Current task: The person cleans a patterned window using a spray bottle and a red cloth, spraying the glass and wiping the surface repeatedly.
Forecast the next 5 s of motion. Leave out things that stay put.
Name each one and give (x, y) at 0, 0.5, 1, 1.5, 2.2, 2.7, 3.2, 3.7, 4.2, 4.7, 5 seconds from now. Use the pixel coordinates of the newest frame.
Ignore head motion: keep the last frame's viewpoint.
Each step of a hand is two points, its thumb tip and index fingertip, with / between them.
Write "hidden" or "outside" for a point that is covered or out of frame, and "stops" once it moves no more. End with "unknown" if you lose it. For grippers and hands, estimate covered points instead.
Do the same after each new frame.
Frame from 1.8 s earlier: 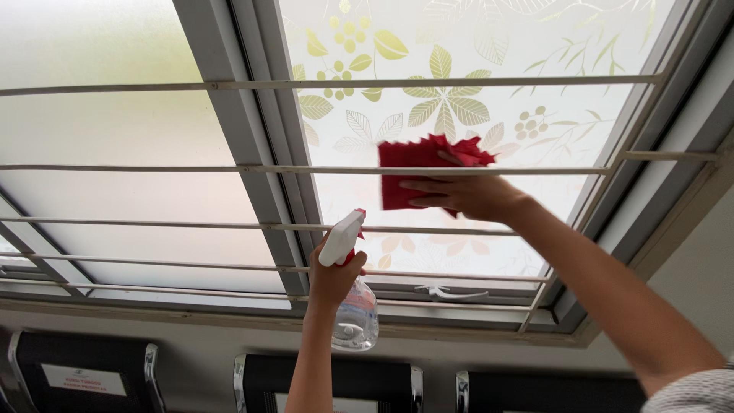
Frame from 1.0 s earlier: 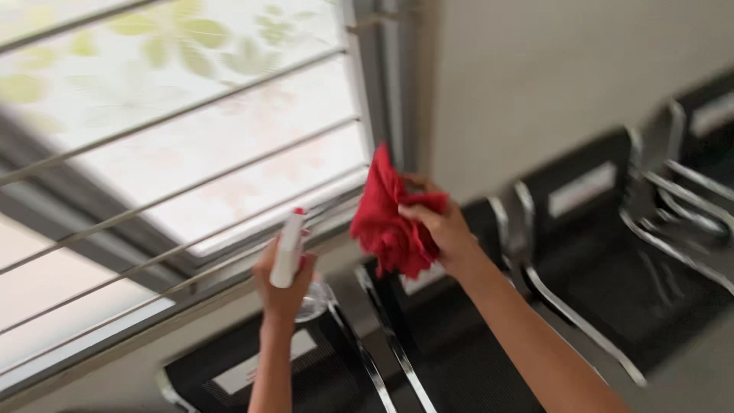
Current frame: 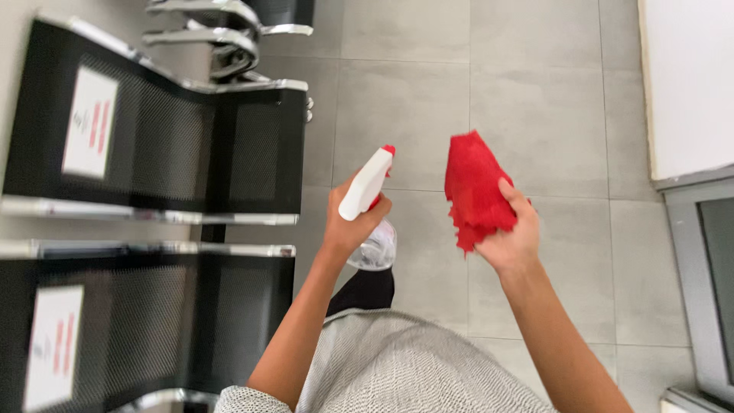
clear spray bottle with white trigger head: (369, 212) (392, 329) (282, 394) outside outside outside outside outside outside outside outside
red cloth: (477, 190) (492, 309) (403, 318) (223, 352) (73, 334) outside outside outside outside outside outside
left hand: (386, 201)/(386, 175) (409, 319)/(409, 286) (303, 382)/(258, 354) outside outside outside outside outside outside outside outside
right hand: (507, 184)/(483, 171) (537, 306)/(507, 280) (420, 310)/(394, 286) (217, 335)/(201, 320) (42, 304)/(28, 313) outside outside unknown

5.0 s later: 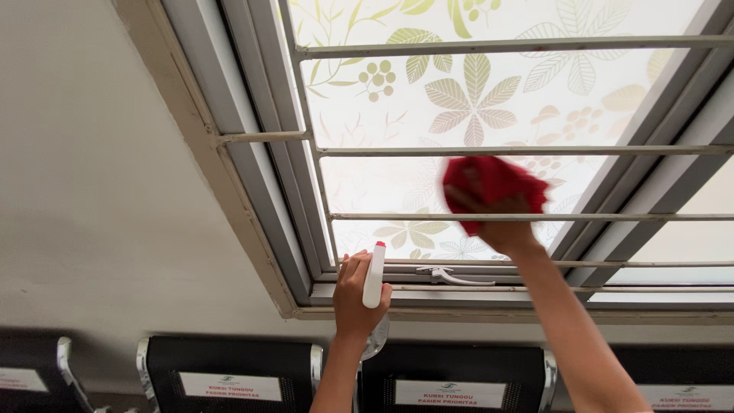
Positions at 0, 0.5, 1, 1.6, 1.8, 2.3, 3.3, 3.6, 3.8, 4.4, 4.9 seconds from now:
clear spray bottle with white trigger head: (373, 301) (377, 301) (377, 297) (372, 299) (370, 302) (366, 306) (367, 298) (371, 302) (375, 304) (369, 300) (369, 196)
red cloth: (491, 192) (395, 163) (574, 151) (401, 210) (527, 196) (401, 229) (462, 251) (494, 191) (371, 209) (487, 254) (607, 77)
left hand: (380, 283)/(374, 256) (385, 285)/(378, 255) (381, 283)/(377, 253) (382, 287)/(377, 257) (378, 287)/(373, 257) (376, 289)/(371, 259) (375, 282)/(371, 253) (380, 288)/(374, 257) (384, 290)/(377, 260) (378, 283)/(372, 250) (389, 173)/(373, 105)
right hand: (464, 209)/(452, 186) (367, 189)/(361, 158) (516, 151)/(551, 124) (404, 226)/(379, 217) (495, 219)/(483, 198) (419, 251)/(389, 249) (493, 220)/(474, 212) (432, 186)/(466, 177) (366, 229)/(347, 212) (512, 240)/(500, 236) (525, 60)/(594, 16)

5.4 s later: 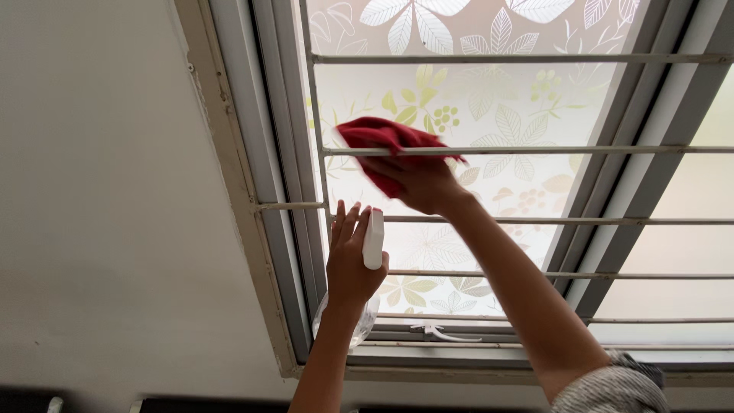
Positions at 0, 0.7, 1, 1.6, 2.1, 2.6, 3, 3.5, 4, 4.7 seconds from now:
clear spray bottle with white trigger head: (361, 275) (357, 274) (358, 273) (344, 294) outside outside outside hidden hidden hidden
red cloth: (390, 149) (376, 148) (524, 138) (363, 196) (434, 394) outside outside hidden hidden hidden
left hand: (377, 251)/(367, 208) (378, 250)/(367, 209) (376, 248)/(366, 208) (362, 267)/(358, 232) outside/(358, 374) outside outside unknown
right hand: (390, 181)/(365, 152) (373, 196)/(350, 165) (482, 155)/(506, 123) (388, 184)/(375, 196) (450, 342)/(434, 347) outside outside unknown

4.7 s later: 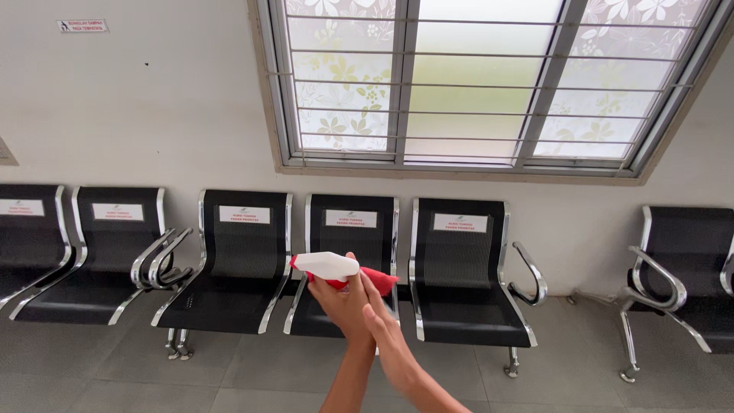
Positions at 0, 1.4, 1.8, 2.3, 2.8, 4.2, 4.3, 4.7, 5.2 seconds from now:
clear spray bottle with white trigger head: (335, 285) (197, 209) (188, 213) (193, 205) (201, 204) (205, 189) (208, 190) stops
red cloth: (367, 281) (223, 208) (217, 213) (223, 204) (232, 205) (237, 193) (240, 194) stops
left hand: (355, 264)/(334, 266) (233, 167)/(198, 163) (223, 172)/(190, 173) (220, 178)/(193, 162) (229, 175)/(203, 164) (231, 162)/(210, 154) (233, 161)/(211, 151) stops
right hand: (368, 308)/(363, 276) (622, 151)/(674, 94) (628, 160)/(669, 100) (632, 155)/(679, 94) (632, 156)/(681, 95) (641, 146)/(696, 80) (641, 147)/(697, 80) (642, 145)/(697, 77) (647, 144)/(704, 76)

